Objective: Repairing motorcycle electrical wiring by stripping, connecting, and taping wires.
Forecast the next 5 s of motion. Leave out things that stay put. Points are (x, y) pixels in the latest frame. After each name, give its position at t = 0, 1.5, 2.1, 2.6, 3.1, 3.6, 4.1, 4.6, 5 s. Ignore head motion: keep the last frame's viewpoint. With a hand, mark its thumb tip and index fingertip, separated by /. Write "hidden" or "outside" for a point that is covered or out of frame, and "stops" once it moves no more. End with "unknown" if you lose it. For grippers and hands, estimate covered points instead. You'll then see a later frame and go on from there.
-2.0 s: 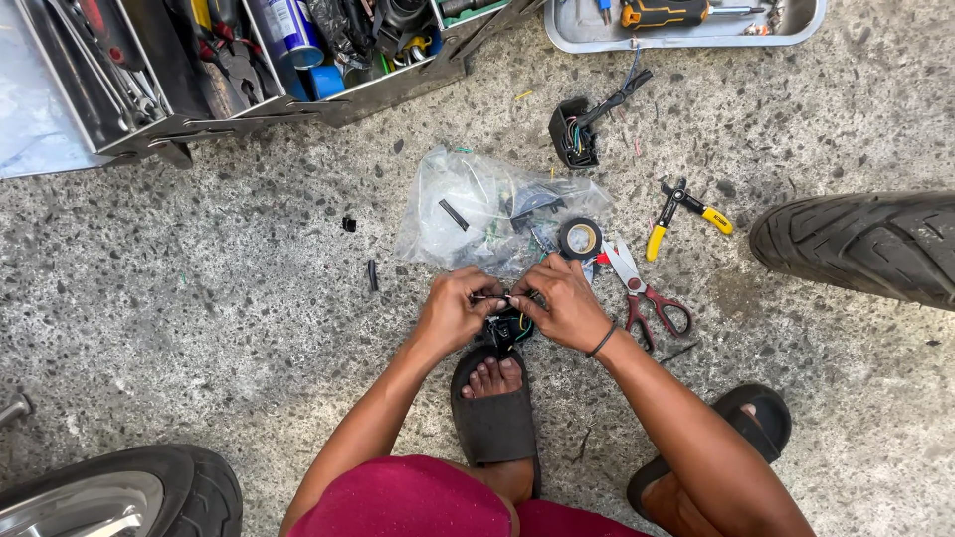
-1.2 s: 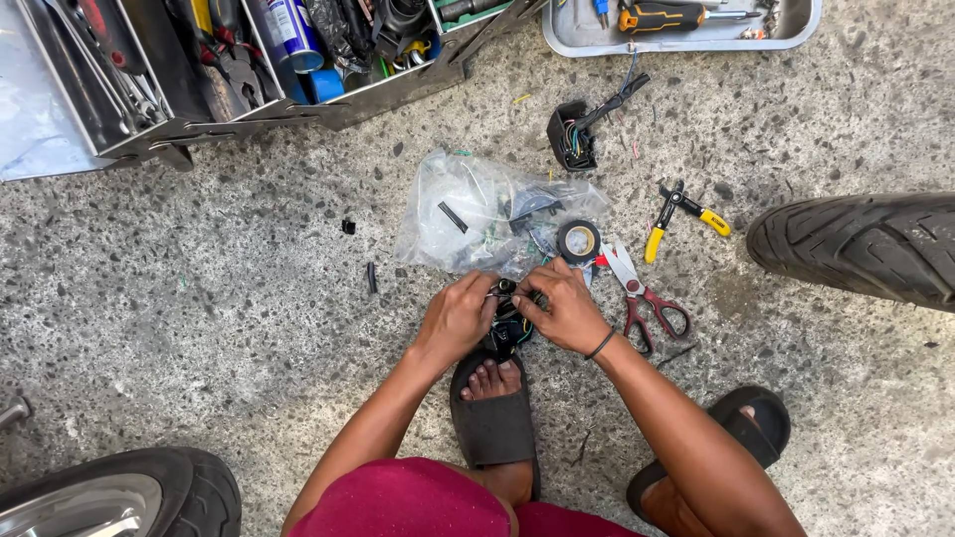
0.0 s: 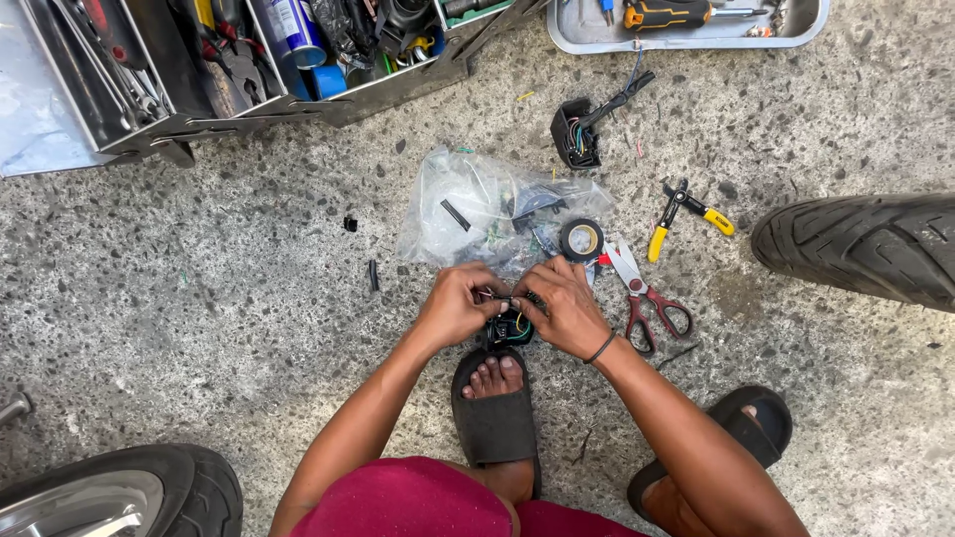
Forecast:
black switch housing with coloured wiring harness: (507, 325) (504, 328) (499, 317) (504, 311) (500, 313) (504, 321) (526, 307) (524, 307) (515, 307)
left hand: (508, 308)/(509, 295) (510, 315)/(508, 297) (506, 290)/(499, 277) (506, 283)/(501, 278) (504, 285)/(498, 279) (508, 284)/(508, 282) (486, 269)/(492, 279) (487, 271)/(483, 290) (486, 265)/(492, 266)
right hand: (519, 304)/(520, 302) (521, 307)/(524, 305) (506, 304)/(511, 302) (508, 287)/(504, 301) (509, 290)/(503, 300) (511, 283)/(509, 287) (583, 279)/(571, 273) (551, 278)/(534, 270) (510, 277)/(498, 250)

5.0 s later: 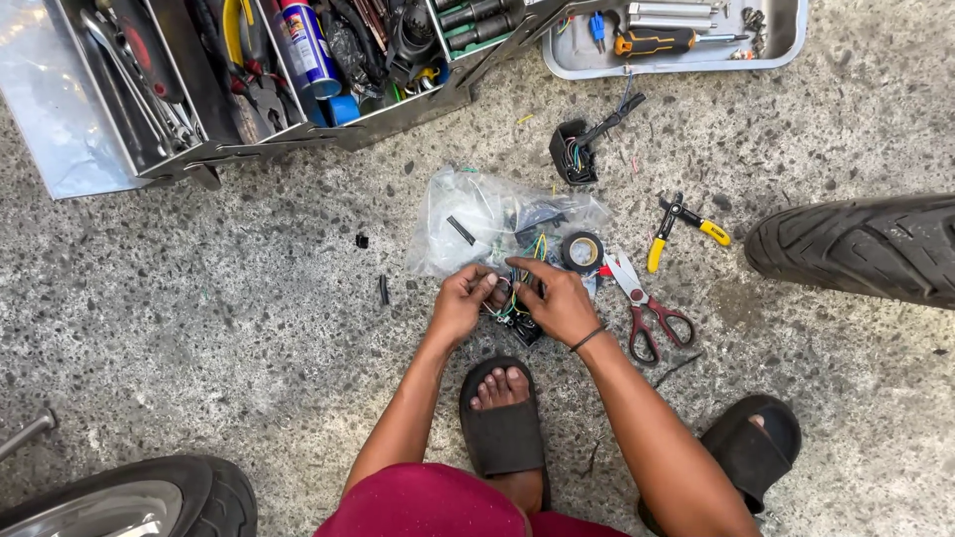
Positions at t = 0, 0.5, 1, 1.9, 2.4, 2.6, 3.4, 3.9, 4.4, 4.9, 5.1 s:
left hand: (492, 276)/(498, 277) (511, 292)/(508, 283) (490, 291)/(486, 290) (496, 289)/(498, 285) (493, 288)/(499, 287) (486, 288)/(497, 285) (498, 288)/(502, 284) (510, 307)/(510, 281) (528, 303)/(527, 292) (524, 297)/(522, 298) (515, 299)/(519, 299)
right hand: (515, 287)/(503, 261) (510, 280)/(508, 273) (516, 283)/(514, 278) (514, 288)/(513, 282) (512, 287)/(508, 283) (512, 284)/(507, 283) (514, 284)/(514, 283) (553, 297)/(525, 271) (541, 298)/(525, 274) (532, 295)/(526, 280) (529, 296)/(526, 284)

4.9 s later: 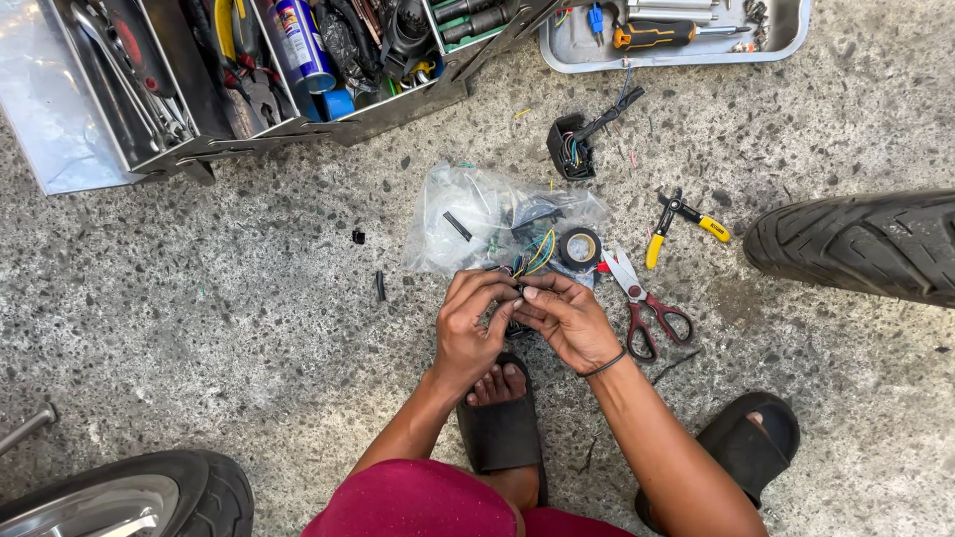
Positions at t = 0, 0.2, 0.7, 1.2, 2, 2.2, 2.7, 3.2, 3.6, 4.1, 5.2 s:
left hand: (519, 296)/(517, 296) (511, 298)/(515, 297) (514, 298)/(518, 298) (512, 300)/(508, 299) (519, 301)/(514, 292) (517, 301)/(518, 301) (510, 300)/(514, 300) (523, 300)/(522, 295) (529, 302)/(528, 297) (488, 299)/(491, 299) (493, 299)/(498, 296)
right hand: (528, 293)/(522, 278) (525, 294)/(523, 282) (525, 294)/(527, 285) (524, 297)/(523, 286) (531, 295)/(529, 286) (529, 297)/(529, 287) (529, 300)/(530, 294) (542, 291)/(541, 286) (547, 289)/(548, 284) (555, 287)/(559, 280) (511, 288)/(508, 282)

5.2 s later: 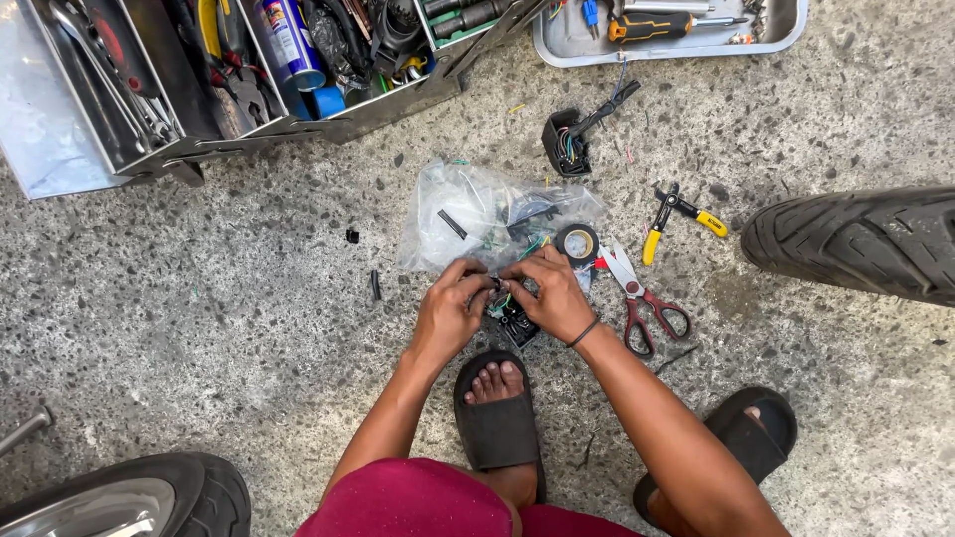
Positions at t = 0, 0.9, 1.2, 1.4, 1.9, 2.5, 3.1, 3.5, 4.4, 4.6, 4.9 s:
black switch housing with coloured wiring harness: (515, 316) (514, 320) (510, 324) (509, 324) (510, 324) (518, 328) (521, 330) (520, 330) (514, 337) (520, 344) (539, 361)
left hand: (489, 296)/(494, 292) (487, 297)/(492, 294) (489, 297)/(492, 295) (485, 293)/(487, 278) (489, 298)/(494, 296) (491, 291)/(490, 290) (497, 301)/(491, 278) (499, 307)/(491, 284) (480, 314)/(485, 291) (500, 334)/(501, 309) (503, 336)/(512, 319)
right hand: (507, 284)/(503, 278) (506, 292)/(506, 288) (505, 294)/(508, 294) (502, 296)/(502, 292) (505, 294)/(506, 291) (508, 289)/(508, 286) (509, 293)/(509, 292) (513, 292)/(510, 289) (499, 297)/(499, 293) (514, 302)/(513, 294) (525, 318)/(525, 309)

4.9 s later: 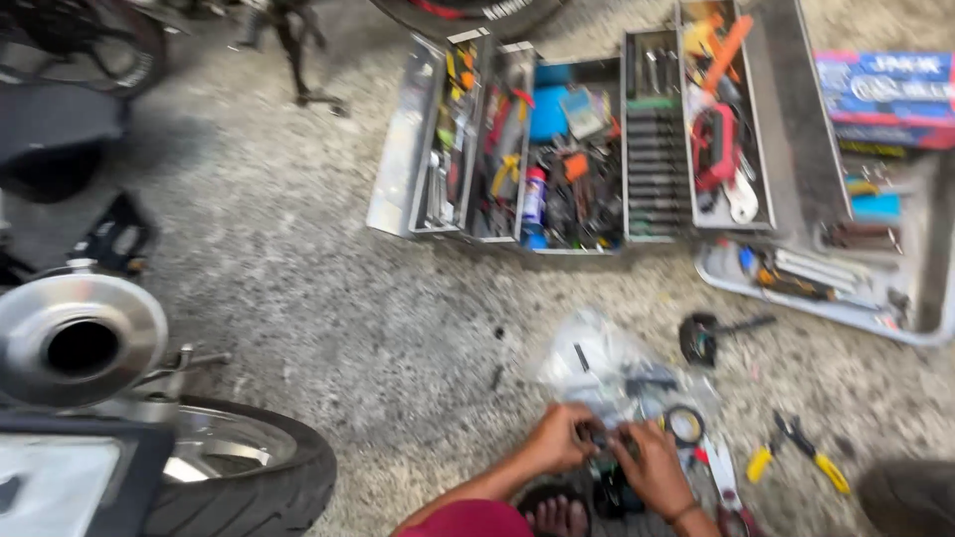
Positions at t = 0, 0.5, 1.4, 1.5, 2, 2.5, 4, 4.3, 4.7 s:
black switch housing with coloured wiring harness: (613, 488) (614, 469) (613, 466) (611, 467) (610, 466) (612, 464) (625, 390) stops
left hand: (589, 446)/(601, 434) (600, 427)/(600, 404) (599, 430)/(601, 414) (599, 430)/(600, 415) (589, 424)/(600, 405) (600, 426)/(604, 416) (617, 358)/(625, 357) stops
right hand: (611, 444)/(614, 437) (610, 431)/(615, 427) (611, 429)/(612, 425) (611, 429)/(612, 426) (610, 431)/(613, 427) (613, 429)/(614, 426) (628, 346)/(625, 351) (635, 355)/(628, 352) (621, 363)/(626, 350)

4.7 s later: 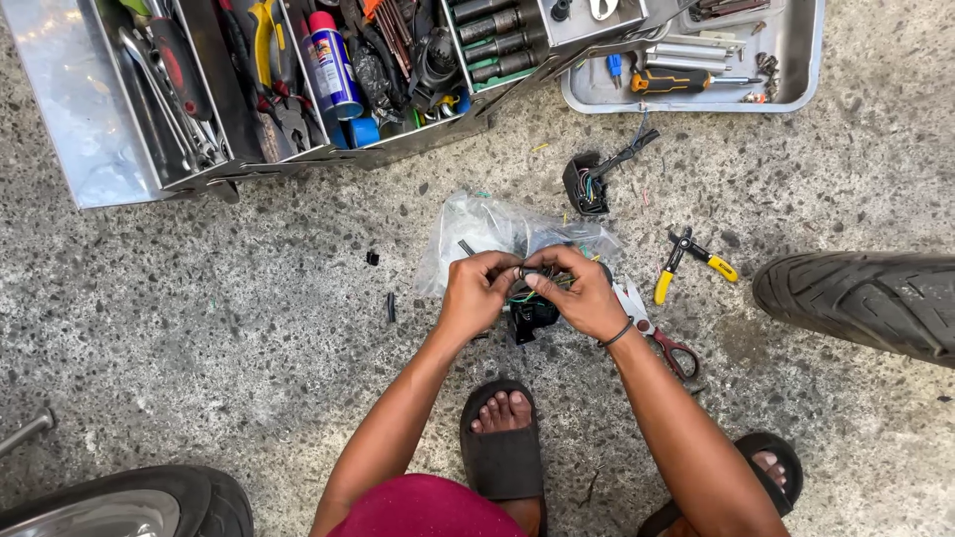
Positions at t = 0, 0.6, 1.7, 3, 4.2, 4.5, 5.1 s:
left hand: (518, 270)/(522, 265) (524, 285)/(528, 270) (508, 277)/(517, 279) (521, 292)/(515, 277) (508, 296)/(509, 272) (506, 302)/(510, 289) (507, 304)/(512, 282)
right hand: (525, 278)/(527, 260) (529, 292)/(533, 268) (529, 277)/(526, 264) (525, 290)/(521, 281) (521, 294)/(526, 297) stops

